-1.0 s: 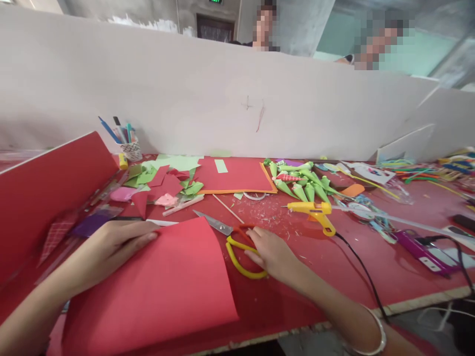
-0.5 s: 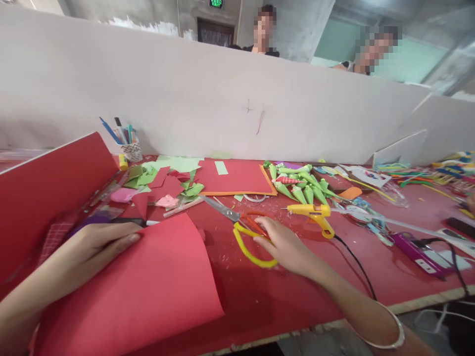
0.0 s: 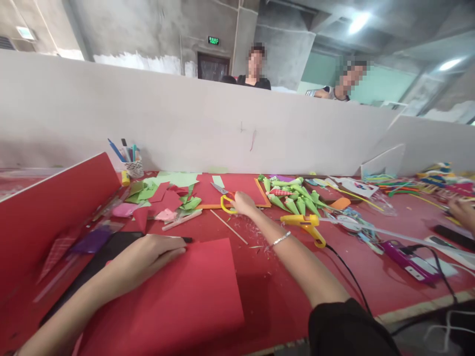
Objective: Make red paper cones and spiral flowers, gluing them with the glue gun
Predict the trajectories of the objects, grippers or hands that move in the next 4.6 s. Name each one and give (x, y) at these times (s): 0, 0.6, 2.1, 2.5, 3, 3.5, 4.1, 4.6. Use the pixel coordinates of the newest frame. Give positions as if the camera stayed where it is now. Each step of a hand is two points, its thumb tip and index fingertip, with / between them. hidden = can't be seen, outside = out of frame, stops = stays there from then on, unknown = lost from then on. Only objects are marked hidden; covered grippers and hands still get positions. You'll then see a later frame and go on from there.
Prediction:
large red paper sheet: (174, 297) (190, 295) (220, 277) (221, 280) (213, 296) (220, 230) (221, 242) (223, 244)
left hand: (184, 247)/(182, 259) (203, 243)/(197, 258) (207, 253)/(214, 244) (208, 251)/(211, 245) (212, 265)/(194, 280) (207, 234)/(207, 243) (210, 246)/(214, 245) (213, 253)/(218, 248)
right hand: (230, 202)/(232, 198) (221, 237)/(224, 241) (236, 237)/(238, 241) (235, 237)/(237, 240) (233, 243)/(233, 243) (236, 238)/(238, 217) (233, 241)/(231, 232) (233, 242)/(234, 235)

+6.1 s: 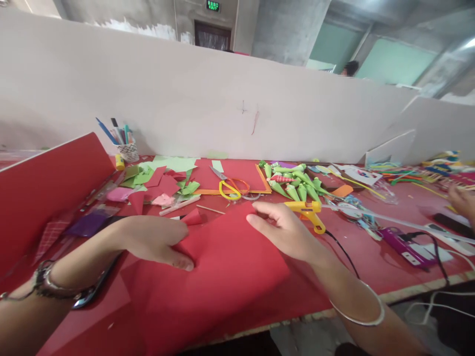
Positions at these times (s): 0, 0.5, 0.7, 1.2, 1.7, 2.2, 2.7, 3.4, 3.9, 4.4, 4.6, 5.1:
large red paper sheet: (208, 277) (207, 261) (207, 262) (192, 256) (192, 254) (190, 255) (195, 262) (199, 265) (185, 284) (191, 292) (193, 292) (184, 282)
left hand: (193, 266)/(169, 255) (218, 225)/(207, 231) (219, 219)/(207, 234) (201, 211)/(193, 224) (200, 215)/(193, 220) (203, 213)/(194, 217) (212, 220)/(208, 216) (213, 221)/(207, 227) (210, 212)/(217, 234) (215, 214)/(216, 231) (220, 216)/(223, 233) (210, 217)/(217, 218)
right hand: (249, 218)/(250, 228) (249, 217)/(268, 233) (247, 217)/(254, 229) (245, 244)/(232, 234) (238, 250)/(233, 242) (240, 249)/(234, 236) (242, 222)/(245, 236) (244, 227)/(243, 241) (246, 234)/(239, 241) (242, 240)/(241, 250) (243, 243)/(247, 255) (250, 229)/(264, 239)

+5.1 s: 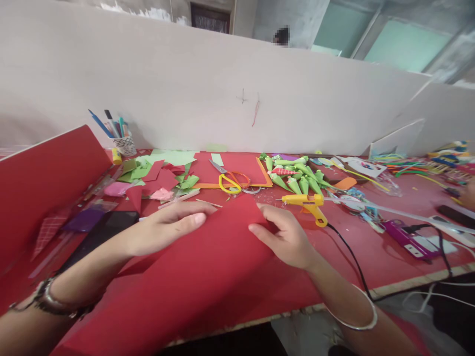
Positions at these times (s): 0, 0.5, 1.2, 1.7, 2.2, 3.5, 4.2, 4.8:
large red paper sheet: (182, 279) (187, 271) (191, 275) (194, 275) (196, 271) (220, 235) (232, 225) (233, 225)
left hand: (208, 212)/(216, 213) (188, 237)/(207, 227) (220, 203)/(216, 223) (228, 207)/(223, 224) (228, 207)/(213, 229) (211, 211)/(204, 225) (202, 215)/(204, 227) (206, 221)/(217, 219)
right hand: (250, 224)/(265, 234) (257, 221)/(256, 221) (255, 208)/(271, 226) (256, 208)/(266, 224) (258, 208)/(263, 209) (267, 197)/(270, 194) (259, 208)/(259, 189) (253, 216)/(250, 208)

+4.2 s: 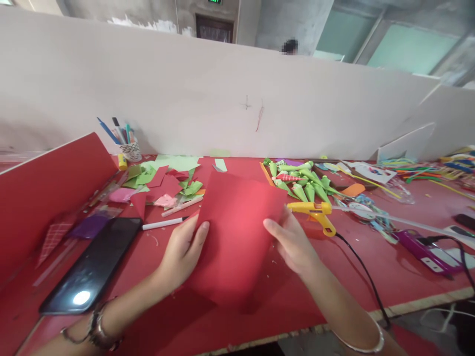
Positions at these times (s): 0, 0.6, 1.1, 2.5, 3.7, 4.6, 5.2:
left hand: (206, 224)/(207, 237) (209, 231)/(221, 229) (213, 232)/(225, 229) (225, 238)/(231, 236) (226, 231)/(227, 233) (225, 231)/(229, 226) (226, 232)/(229, 231)
right hand: (264, 218)/(264, 198) (258, 226)/(255, 218) (260, 226)/(257, 220) (261, 228)/(257, 222) (264, 220)/(261, 219) (268, 217)/(262, 219) (270, 214)/(264, 223)

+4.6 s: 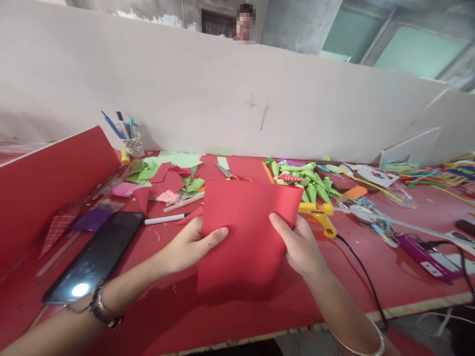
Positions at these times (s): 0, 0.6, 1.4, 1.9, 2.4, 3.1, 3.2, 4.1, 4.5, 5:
large red paper sheet: (245, 238) (245, 239) (243, 242) (243, 243) (242, 243) (204, 280) (202, 285) (218, 274) (222, 273) (224, 263)
left hand: (228, 227)/(231, 223) (229, 228)/(231, 228) (226, 226)/(221, 242) (225, 223)/(227, 240) (228, 225)/(225, 239) (222, 234)/(196, 241) (223, 242)/(199, 247) (216, 232)/(226, 228) (216, 239)/(226, 229) (221, 258)/(232, 235)
right hand: (271, 215)/(265, 217) (273, 213)/(267, 222) (274, 212)/(269, 221) (275, 212)/(270, 224) (274, 212)/(269, 223) (283, 206)/(285, 178) (263, 216)/(254, 203) (238, 228)/(240, 232) (237, 230)/(240, 232) (238, 222)/(240, 226)

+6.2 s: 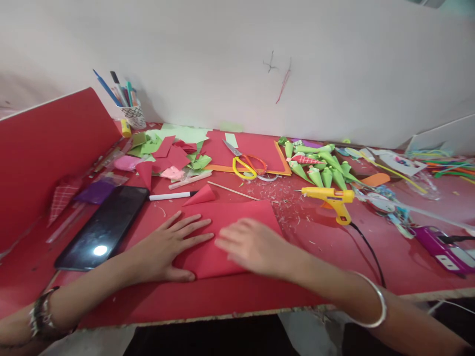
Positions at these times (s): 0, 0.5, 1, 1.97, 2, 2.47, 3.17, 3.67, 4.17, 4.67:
large red paper sheet: (212, 240) (207, 243) (213, 242) (213, 235) (213, 232) (238, 232) (265, 230) (237, 222) (242, 223) (231, 217)
left hand: (192, 276)/(214, 236) (189, 279)/(213, 235) (179, 284)/(209, 234) (200, 275)/(223, 235) (205, 271)/(225, 234) (244, 219)/(231, 220) (163, 177)/(164, 186) (221, 205)/(213, 204) (233, 205)/(234, 201) (194, 200)/(202, 196)
right hand: (228, 253)/(218, 245) (223, 302)/(208, 277) (273, 291)/(256, 274) (261, 243)/(261, 249) (261, 240)/(261, 248) (252, 220)/(260, 231) (301, 216)/(297, 223) (276, 201)/(268, 203) (279, 199)/(271, 210) (304, 201)/(299, 211)

